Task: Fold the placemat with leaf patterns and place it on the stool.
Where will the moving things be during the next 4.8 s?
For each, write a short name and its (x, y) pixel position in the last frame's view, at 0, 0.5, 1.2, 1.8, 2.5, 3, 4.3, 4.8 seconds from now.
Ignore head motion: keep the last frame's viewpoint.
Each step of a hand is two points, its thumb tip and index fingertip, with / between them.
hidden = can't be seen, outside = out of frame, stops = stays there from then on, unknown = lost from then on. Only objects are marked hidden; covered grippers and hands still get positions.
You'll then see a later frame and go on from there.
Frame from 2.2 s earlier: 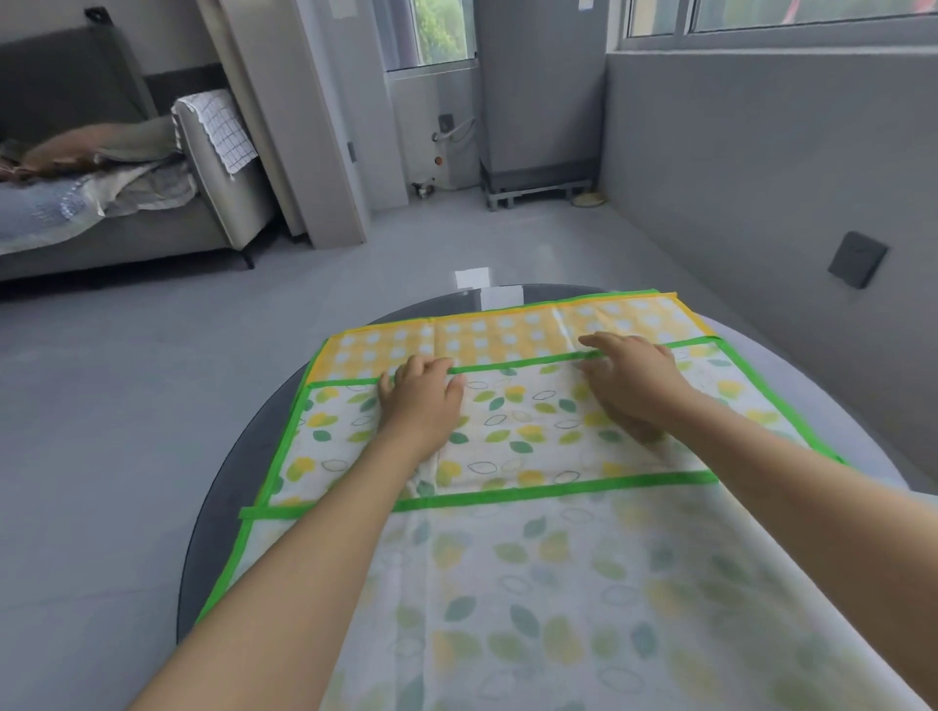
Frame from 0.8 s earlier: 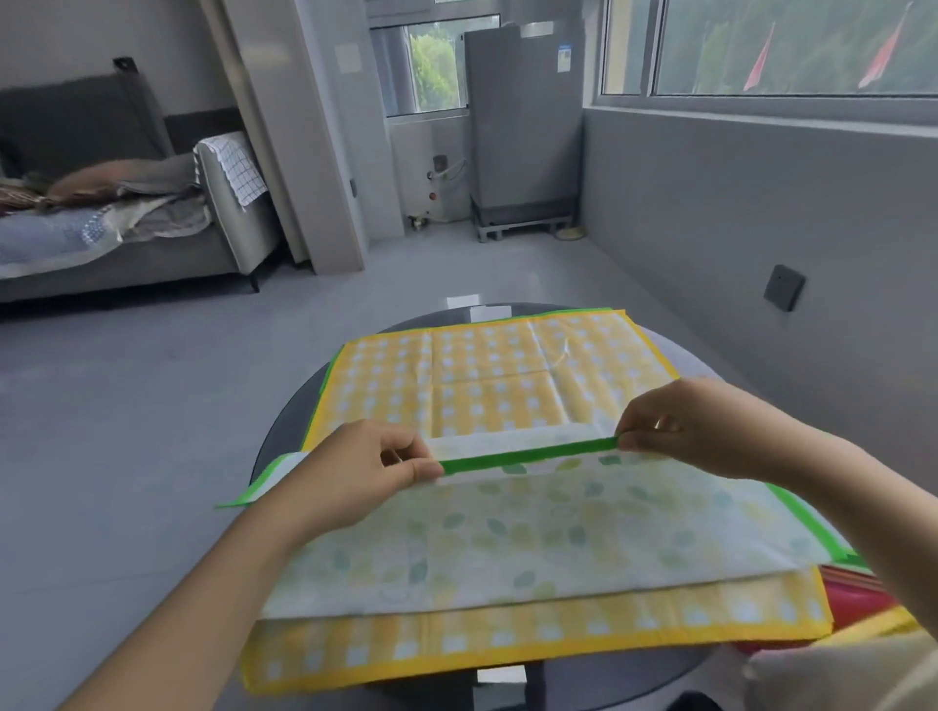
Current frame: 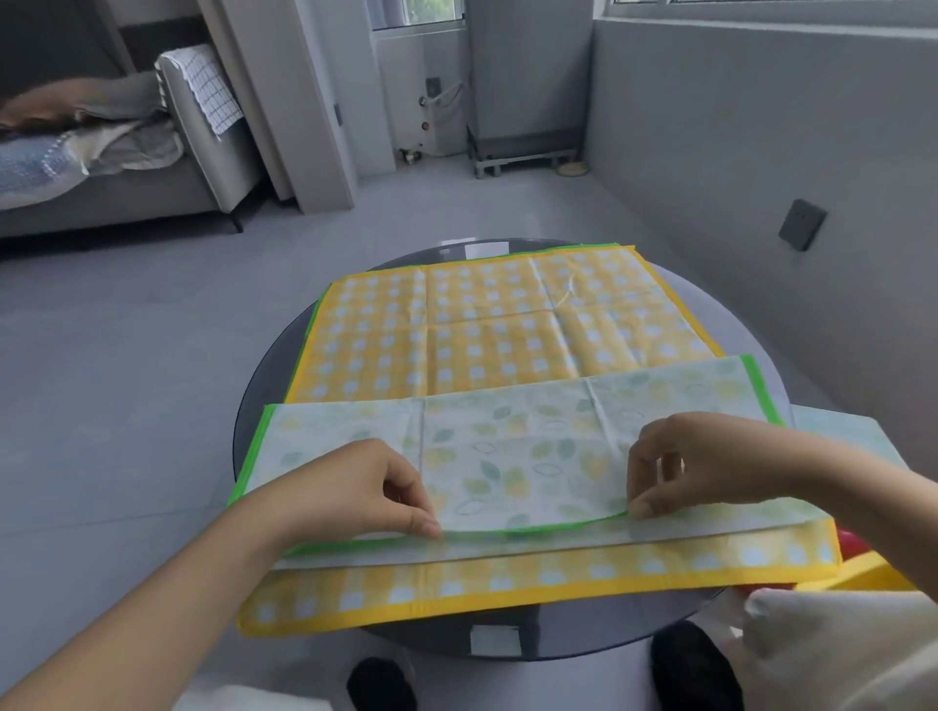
leaf-patterned placemat with green trim: (520, 466) (524, 465) (531, 472) (542, 470) (501, 467) (509, 468) (533, 451) (545, 464)
left hand: (446, 528)/(436, 528) (482, 481)/(452, 495) (535, 425)/(531, 371) (540, 428)/(531, 368) (469, 423)/(467, 373) (363, 434)/(349, 387) (289, 392)/(288, 404) (373, 301)/(374, 319)
right hand: (621, 515)/(628, 507) (621, 522)/(628, 514) (550, 404)/(538, 375) (652, 389)/(652, 345) (511, 421)/(505, 369) (502, 426)/(499, 371) (407, 550)/(414, 410) (445, 486)/(450, 404)

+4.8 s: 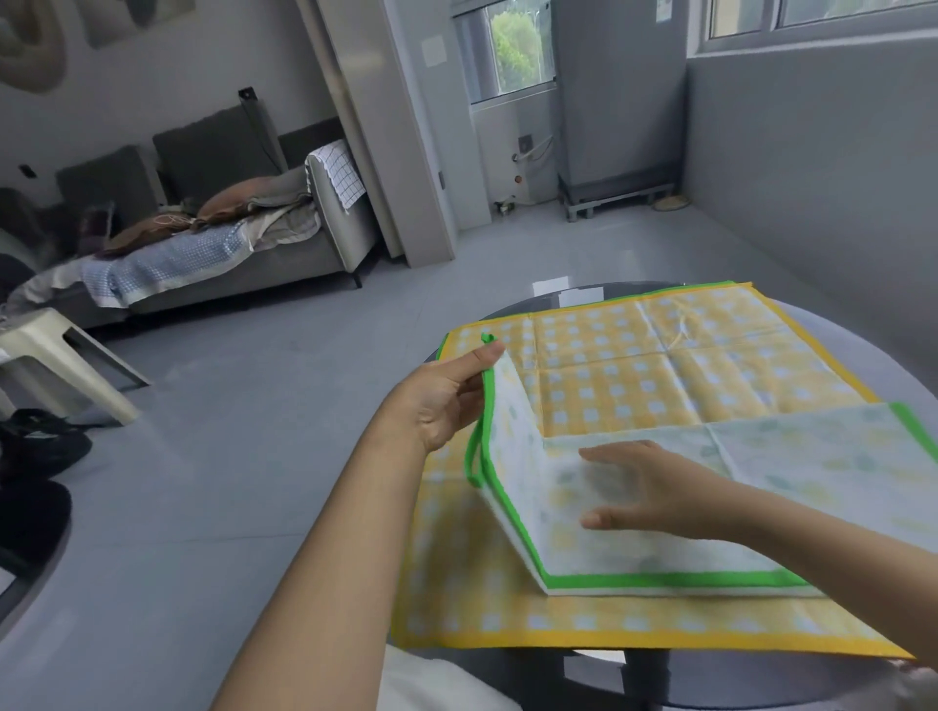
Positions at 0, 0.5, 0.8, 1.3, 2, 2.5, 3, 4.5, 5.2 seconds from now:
leaf-patterned placemat with green trim: (674, 506) (741, 503) (764, 500) (759, 501) (725, 461) (733, 461) (729, 461) (707, 476) (712, 456)
left hand: (504, 351)/(505, 366) (691, 400)/(662, 406) (711, 431)/(672, 436) (684, 426)/(679, 446) (680, 469)/(655, 447) (708, 479)/(670, 422) (705, 478)/(669, 420) (628, 402)/(593, 398) (604, 384)/(626, 403)
right hand: (577, 520)/(571, 444) (732, 440)/(702, 461) (718, 521)/(720, 466) (713, 519)/(733, 487) (760, 427)/(741, 411) (764, 421)/(732, 413) (771, 481)/(719, 418) (779, 423)/(793, 422) (794, 383)/(785, 405)

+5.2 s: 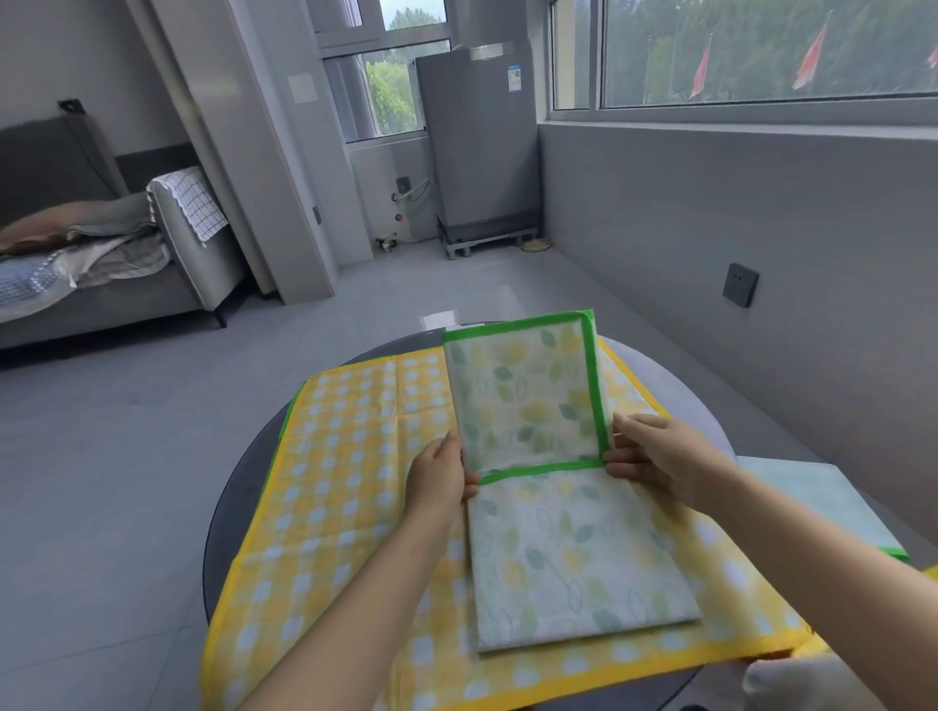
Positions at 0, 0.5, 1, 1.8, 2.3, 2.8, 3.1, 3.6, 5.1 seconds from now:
leaf-patterned placemat with green trim: (550, 491) (573, 550) (578, 553) (565, 557) (566, 550) (636, 467) (806, 377) (926, 439) (786, 508)
left hand: (451, 430)/(474, 447) (480, 465)/(487, 482) (528, 498)/(510, 464) (522, 518)/(498, 464) (511, 516)/(453, 478) (559, 439)/(528, 383) (704, 348)/(654, 295) (832, 411)/(802, 365) (750, 500)/(720, 466)
right hand: (609, 416)/(605, 436) (601, 440)/(606, 459) (596, 467)/(577, 449) (581, 502)/(597, 447) (608, 493)/(630, 461) (703, 429)/(707, 374) (874, 346)/(897, 285) outside (817, 515)/(831, 479)

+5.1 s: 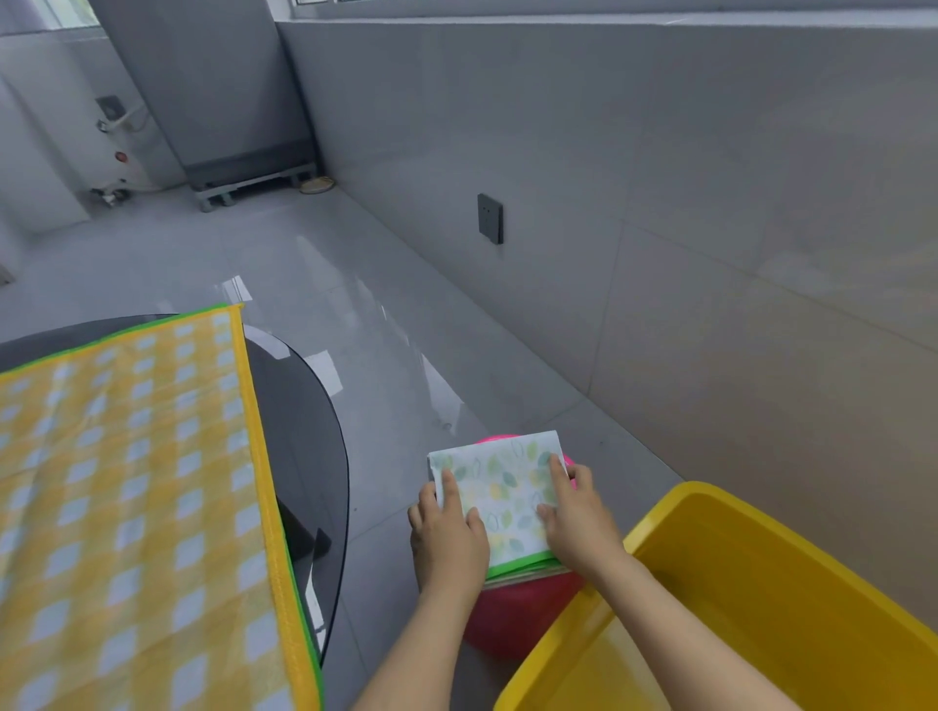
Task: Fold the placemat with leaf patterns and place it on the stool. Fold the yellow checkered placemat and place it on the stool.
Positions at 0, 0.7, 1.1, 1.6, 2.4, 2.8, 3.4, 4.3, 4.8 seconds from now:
yellow checkered placemat: (117, 513) (117, 513) (117, 513) (117, 513) (135, 545) (124, 552) (81, 558) (100, 584) (144, 529)
left hand: (471, 500)/(442, 462) (489, 449)/(458, 424) (338, 387)/(373, 389) outside unknown
right hand: (538, 497)/(552, 448) (556, 459)/(569, 416) (420, 412)/(414, 355) outside unknown

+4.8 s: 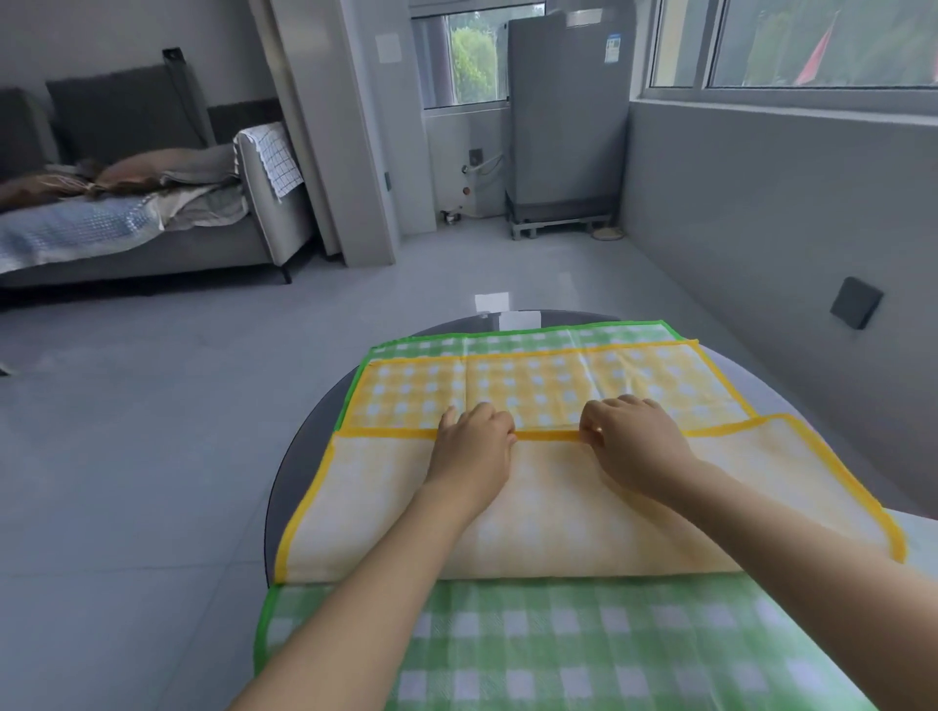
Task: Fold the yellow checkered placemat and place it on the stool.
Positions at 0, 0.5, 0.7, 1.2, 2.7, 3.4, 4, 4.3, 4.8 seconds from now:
yellow checkered placemat: (545, 454) (552, 456) (540, 457) (542, 455) (535, 452) (517, 454) (531, 454) stops
left hand: (509, 427)/(511, 432) (534, 460)/(527, 451) (543, 495)/(520, 445) (546, 508)/(521, 446) (526, 496)/(501, 445) (404, 503)/(383, 461) (480, 401)/(481, 399) (509, 349)/(509, 349) (522, 351)/(515, 350)
right hand: (587, 417)/(581, 422) (576, 417)/(576, 420) (570, 416)/(572, 416) (562, 438)/(550, 419) (555, 465)/(540, 425) (540, 466)/(533, 428) (573, 401)/(563, 377) (588, 407)/(581, 394) (578, 413)/(577, 390)

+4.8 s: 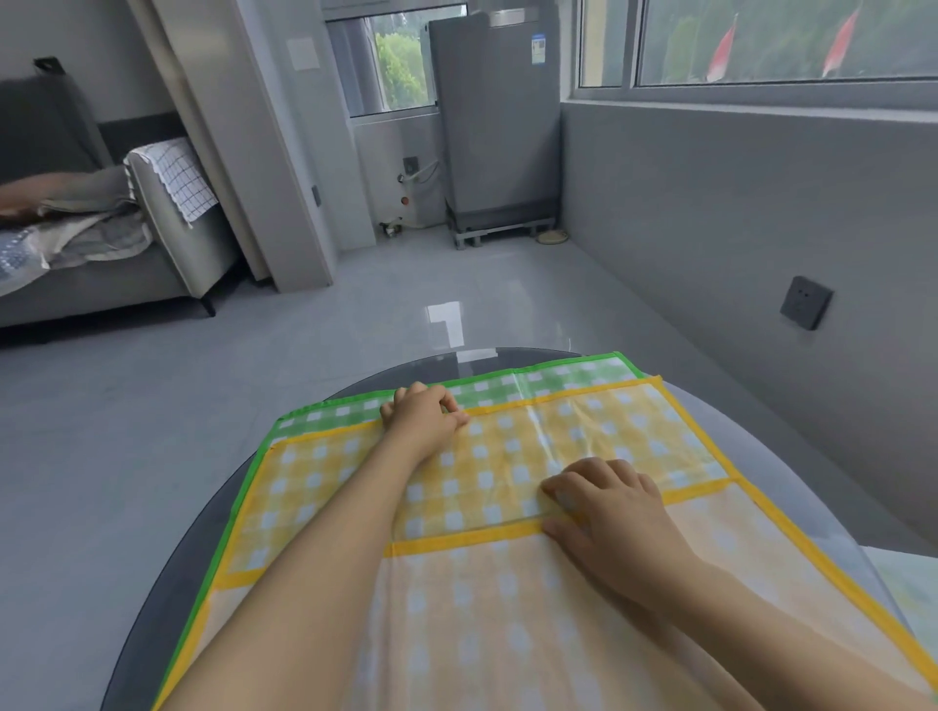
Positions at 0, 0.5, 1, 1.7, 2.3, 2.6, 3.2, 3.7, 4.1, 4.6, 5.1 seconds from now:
yellow checkered placemat: (491, 550) (496, 559) outside (519, 688) (538, 698) (539, 685) (524, 680) (528, 672) (523, 668) (532, 669) (513, 671)
left hand: (465, 410)/(456, 410) (466, 389)/(452, 387) (520, 645)/(502, 647) outside (534, 660)/(526, 647) (540, 595)/(509, 517) (546, 607)/(519, 526) (546, 605)/(521, 523) (547, 610)/(521, 527) (548, 607)/(524, 527) (460, 620)/(451, 539)
right hand: (537, 508)/(534, 470) (551, 460)/(549, 421) (592, 657)/(600, 649) outside outside outside (578, 605)/(562, 588) (556, 562)/(541, 500) (656, 537)/(649, 474) (650, 519)/(646, 462) (549, 569)/(535, 503)

